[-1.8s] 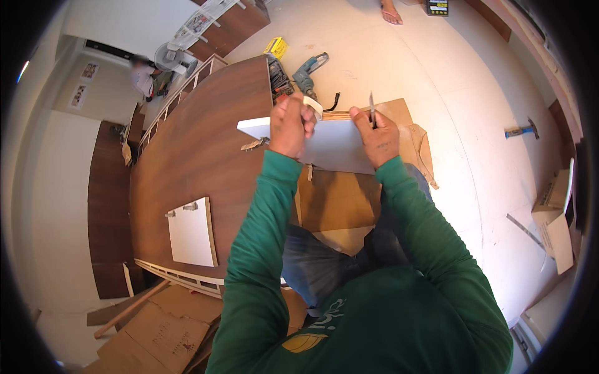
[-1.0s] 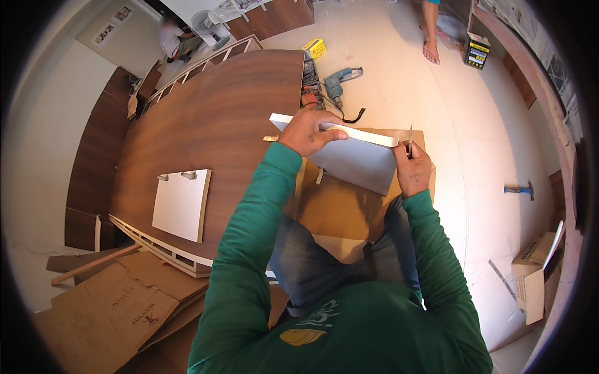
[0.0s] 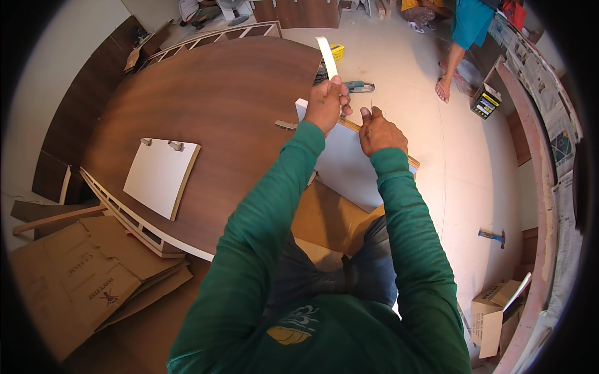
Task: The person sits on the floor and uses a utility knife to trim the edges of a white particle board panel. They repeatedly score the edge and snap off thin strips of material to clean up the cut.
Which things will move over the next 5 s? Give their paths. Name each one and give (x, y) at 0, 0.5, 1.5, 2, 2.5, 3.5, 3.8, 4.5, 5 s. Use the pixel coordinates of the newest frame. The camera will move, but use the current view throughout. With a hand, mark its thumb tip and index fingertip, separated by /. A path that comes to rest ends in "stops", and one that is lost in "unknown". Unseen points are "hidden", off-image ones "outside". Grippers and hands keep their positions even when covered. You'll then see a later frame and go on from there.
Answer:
white laminated panel with hinges: (348, 166) (335, 160) (350, 155) (354, 156) (353, 168) (336, 179) (333, 168) (382, 146) (366, 164)
black-handled knife: (372, 110) (356, 115) (381, 99) (380, 98) (375, 106) (433, 229) (427, 227) (432, 254) (428, 258)
white edge banding strip: (329, 64) (288, 156) (242, 273) hidden hidden hidden hidden hidden hidden
left hand: (335, 77)/(344, 93) (96, 2)/outside (210, 260)/(214, 258) (264, 202)/(268, 201) (362, 115)/(324, 137) (346, 163)/(318, 164) (337, 139)/(330, 130) (372, 124)/(386, 112) (350, 136)/(370, 131)
right hand: (366, 113)/(374, 116) (358, 116)/(365, 116) (369, 102)/(378, 113) (371, 101)/(379, 110) (362, 110)/(369, 111) (434, 214)/(432, 213) (432, 217)/(430, 213) (443, 241)/(438, 240) (438, 238)/(429, 243)

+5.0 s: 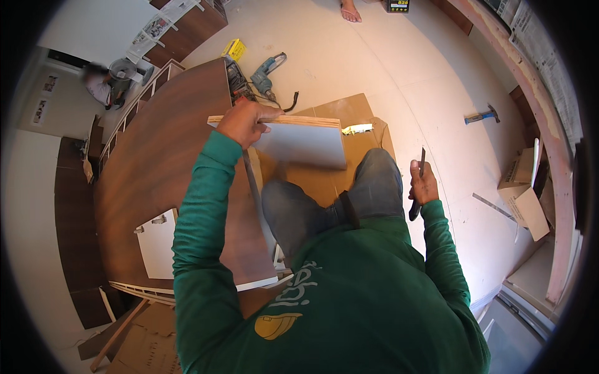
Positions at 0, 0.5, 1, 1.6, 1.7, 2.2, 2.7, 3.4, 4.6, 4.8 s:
white laminated panel with hinges: (295, 142) (297, 136) (281, 139) (276, 137) (278, 134) (279, 130) (272, 128) (269, 139) (364, 145) (363, 143)
black-handled knife: (419, 182) (402, 174) (380, 161) (360, 139) (363, 132) (363, 123) (369, 116) (351, 119) (457, 182) (459, 186)
left hand: (264, 129)/(278, 112) (300, 112)/(291, 101) (318, 130)/(301, 112) (347, 145)/(312, 109) (347, 142)/(313, 107) (332, 135)/(316, 105) (334, 127)/(319, 97) (328, 136)/(315, 109) (278, 155)/(289, 149) (276, 161)/(289, 154)
right hand: (416, 160)/(413, 167) (395, 154)/(394, 157) (381, 161)/(374, 144) (357, 141)/(347, 131) (359, 132)/(350, 124) (362, 125)/(357, 117) (353, 119)/(353, 102) (331, 130)/(338, 118) (443, 163)/(448, 156) (449, 170)/(452, 160)

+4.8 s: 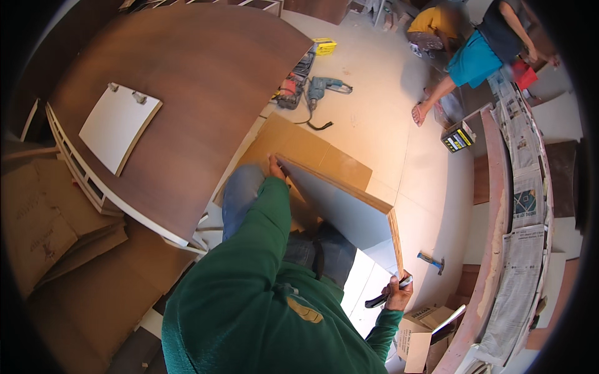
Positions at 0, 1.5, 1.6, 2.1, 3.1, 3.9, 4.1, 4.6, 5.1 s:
white laminated panel with hinges: (348, 206) (336, 144) (337, 154) (334, 160) (337, 161) stops
black-handled knife: (389, 293) (357, 288) (357, 292) (367, 275) (369, 234) (374, 227) stops
left hand: (270, 153)/(281, 157) (381, 105)/(366, 114) (379, 117)/(365, 124) (383, 173)/(370, 173) (365, 222)/(366, 185) (367, 217)/(365, 185) stops
right hand: (393, 276)/(398, 271) (383, 280)/(367, 274) (380, 287)/(364, 281) (378, 265)/(376, 261) (366, 230)/(367, 218) (371, 222)/(371, 218) stops

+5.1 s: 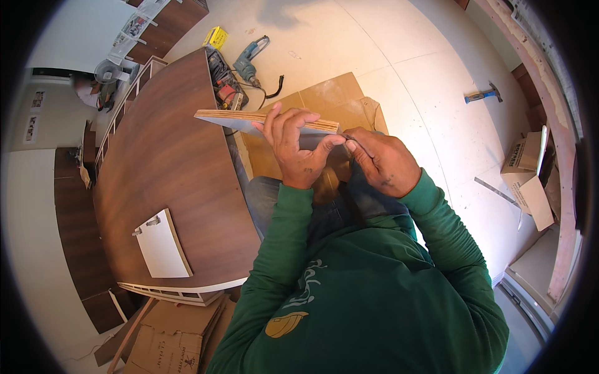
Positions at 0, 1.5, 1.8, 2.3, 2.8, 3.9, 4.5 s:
black-handled knife: (358, 147) (360, 143) (357, 146) (394, 149) (360, 139) (397, 143) (357, 145)
left hand: (347, 141)/(312, 118) (323, 132)/(316, 118) (324, 133)/(319, 118) (324, 127)/(325, 145) (330, 126)/(329, 138) (334, 130)/(328, 139) (331, 133)/(327, 144)
right hand: (350, 146)/(349, 143) (352, 146)/(352, 140) (360, 153)/(352, 136) (369, 151)/(358, 136) (372, 148)/(359, 137) (369, 139)/(366, 135) (363, 150)/(353, 145)

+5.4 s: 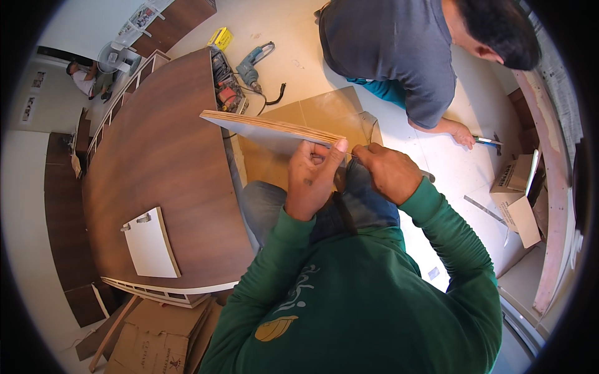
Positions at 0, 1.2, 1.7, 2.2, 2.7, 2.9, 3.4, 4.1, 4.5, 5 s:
white laminated panel with hinges: (276, 137) (289, 133) (279, 131) stops
black-handled knife: (388, 165) (379, 165) (374, 163) (375, 164) (366, 160) (369, 162) (381, 168) (361, 154) (394, 176) (361, 155)
left hand: (341, 142)/(333, 152) (332, 149)/(324, 156) (333, 152)/(328, 154) (338, 155)/(327, 157) (338, 154)/(327, 156) (337, 158)/(325, 158) (335, 156)/(322, 157) (336, 154)/(323, 156) (337, 152)/(329, 148) (339, 152)/(331, 147)
right hand: (371, 167)/(362, 157) (370, 174)/(372, 160) (380, 178)/(374, 161) (381, 175)/(377, 163) (372, 172)/(368, 158) (375, 174)/(376, 164) (390, 181)/(390, 172) (367, 165)/(373, 157) (404, 186)/(408, 181) (366, 168)/(371, 160)

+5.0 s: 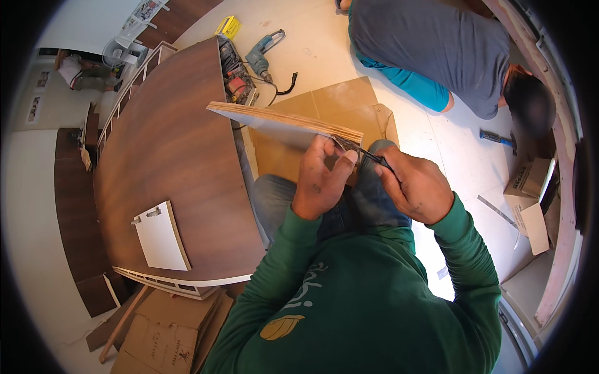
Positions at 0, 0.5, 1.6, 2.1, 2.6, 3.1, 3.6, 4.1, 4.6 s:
black-handled knife: (376, 159) (386, 159) (367, 147) (389, 170) (380, 158) (365, 150) (408, 173) (388, 165) (384, 166)
left hand: (353, 155)/(344, 149) (351, 157)/(336, 156) (347, 157)/(342, 149) (347, 165)/(340, 158) (347, 155)/(341, 144) (347, 156)/(343, 144) (345, 161)/(342, 151) (346, 158)/(341, 151) (342, 166)/(334, 160)
right hand: (381, 174)/(386, 164) (395, 172)/(399, 164) (374, 159)/(387, 154) (395, 181)/(405, 174) (383, 171)/(396, 165) (368, 161)/(382, 156) (406, 186)/(415, 180) (391, 176)/(403, 172) (385, 177)/(392, 170)

